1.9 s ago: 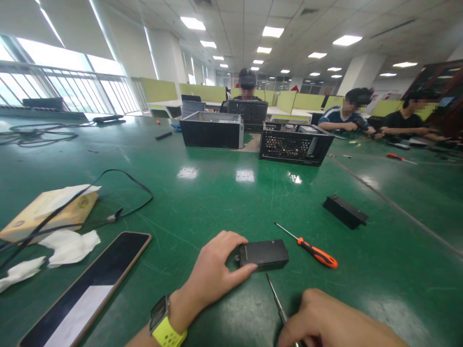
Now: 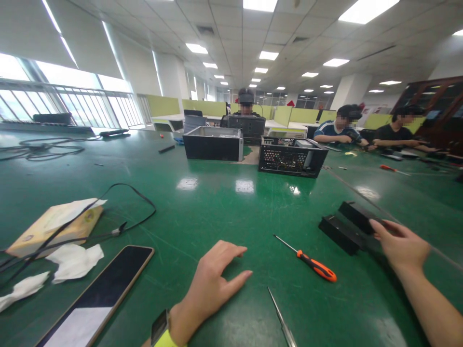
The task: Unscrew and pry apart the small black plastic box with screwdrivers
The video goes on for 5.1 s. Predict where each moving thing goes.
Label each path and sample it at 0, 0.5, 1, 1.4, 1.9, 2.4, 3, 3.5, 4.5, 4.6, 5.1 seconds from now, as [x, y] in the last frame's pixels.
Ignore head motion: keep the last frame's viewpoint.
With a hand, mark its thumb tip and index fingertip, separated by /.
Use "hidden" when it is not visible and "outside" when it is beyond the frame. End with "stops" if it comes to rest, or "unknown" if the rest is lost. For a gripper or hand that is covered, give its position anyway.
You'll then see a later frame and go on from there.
small black plastic box: [360, 218] [258, 263] [258, 265] [258, 266] [258, 266] [257, 269] [256, 267] [255, 266] [256, 266] stops
orange and black screwdriver: [311, 261] [311, 261] [315, 238] [316, 252] [322, 246] [315, 253] [293, 228] [289, 240] [298, 225] [298, 229] [286, 271]
left hand: [247, 270]/[249, 253] [252, 281]/[250, 249] [250, 275]/[249, 257] [250, 273]/[249, 258] [252, 275]/[251, 260] [253, 275]/[251, 259] [254, 279]/[250, 260] stops
right hand: [373, 220]/[378, 220] [278, 274]/[271, 252] [323, 243]/[317, 244] [320, 247]/[317, 252] [327, 244]/[324, 248] [321, 249]/[319, 255] [286, 226]/[305, 230] [288, 225]/[297, 236] [300, 230]/[308, 229] [302, 235]/[308, 235] [290, 320]/[307, 324]

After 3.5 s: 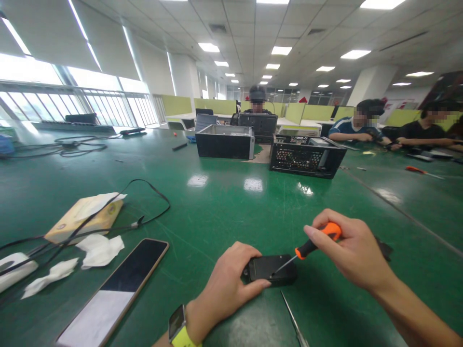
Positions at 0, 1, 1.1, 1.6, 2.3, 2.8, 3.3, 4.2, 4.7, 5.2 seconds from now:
small black plastic box: [272, 270] [271, 269] [272, 271] [273, 272] [271, 271] [273, 270] [273, 269] [281, 284] [384, 232] [406, 243]
orange and black screwdriver: [310, 246] [319, 230] [317, 233] [302, 276] stops
clear-handled thin screwdriver: [296, 327] [296, 327] [296, 327] [300, 334] [304, 324] [289, 325] [292, 321] [310, 335] stops
left hand: [269, 283]/[263, 262] [266, 283]/[262, 263] [266, 282]/[262, 262] [265, 281]/[261, 263] [266, 281]/[261, 263] [266, 283]/[262, 263] [266, 280]/[263, 261] [274, 299]/[271, 274] [267, 284]/[263, 253] [259, 269]/[260, 252]
right hand: [306, 228]/[316, 241] [319, 234]/[327, 234] [319, 239]/[326, 239] [305, 328]/[324, 333] [292, 307]/[309, 330] [282, 306]/[284, 319] outside [293, 301]/[294, 259] [370, 235]/[379, 227] [392, 235]/[411, 236]

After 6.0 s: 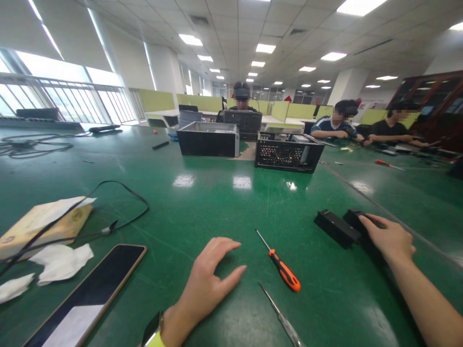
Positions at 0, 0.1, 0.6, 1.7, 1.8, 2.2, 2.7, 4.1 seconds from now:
small black plastic box: [337, 228] [337, 228] [318, 227] [253, 272] [253, 271] [253, 271] [252, 271] [246, 274]
orange and black screwdriver: [281, 265] [281, 265] [281, 265] [321, 238] [318, 239] [311, 243] [313, 244] [280, 242]
left hand: [241, 265]/[242, 249] [241, 265]/[242, 249] [243, 268]/[244, 248] [252, 282]/[252, 263] [253, 282]/[252, 262] [253, 283]/[251, 263] [252, 283]/[251, 263] [255, 288]/[251, 264]
right hand: [362, 215]/[367, 217] [365, 213]/[371, 215] [315, 237]/[316, 222] [337, 229]/[329, 224] [337, 231]/[328, 226] [329, 237]/[323, 231] [330, 238]/[323, 230] [284, 227]/[290, 235]

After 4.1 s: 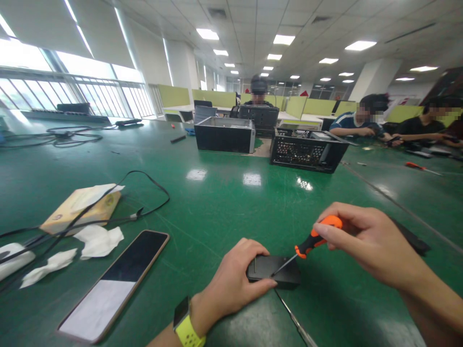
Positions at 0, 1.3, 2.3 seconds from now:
orange and black screwdriver: [310, 243] [309, 230] [306, 250]
clear-handled thin screwdriver: [298, 325] [298, 325] [309, 318]
right hand: [313, 227]/[317, 236] [318, 228]/[316, 227] [331, 339]/outside

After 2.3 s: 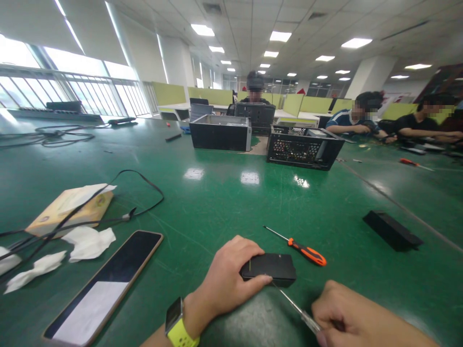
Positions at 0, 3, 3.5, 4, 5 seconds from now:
small black plastic box: [270, 269] [273, 266] [284, 279] [368, 223] [365, 221]
small black plastic box: [392, 230] [392, 230] [392, 230] [392, 230] [279, 263]
clear-handled thin screwdriver: [304, 315] [283, 324] stops
left hand: [271, 279]/[267, 260] [266, 277]/[266, 253] [280, 297]/[277, 265] [259, 262]/[262, 242] [263, 275]/[262, 237]
right hand: [325, 336]/outside outside [284, 302]/[281, 257] [361, 219]/[379, 226] [277, 277]/[275, 251]

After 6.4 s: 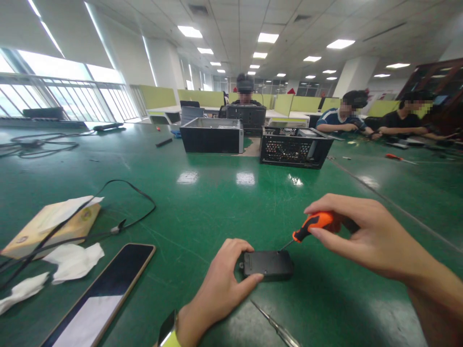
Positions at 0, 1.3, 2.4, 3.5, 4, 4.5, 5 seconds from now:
small black plastic box: [268, 265] [259, 267] [263, 269] [270, 266] [271, 266] [257, 293] [256, 279]
orange and black screwdriver: [307, 229] [286, 245] [300, 238] stops
clear-handled thin screwdriver: [277, 327] [277, 327] [277, 327] [295, 296] [284, 294] [280, 336] [280, 336]
right hand: [312, 227]/[308, 221] [301, 242]/[289, 222] [303, 257]/[315, 266] [299, 308]/[318, 329] [277, 307]/[296, 317] unknown

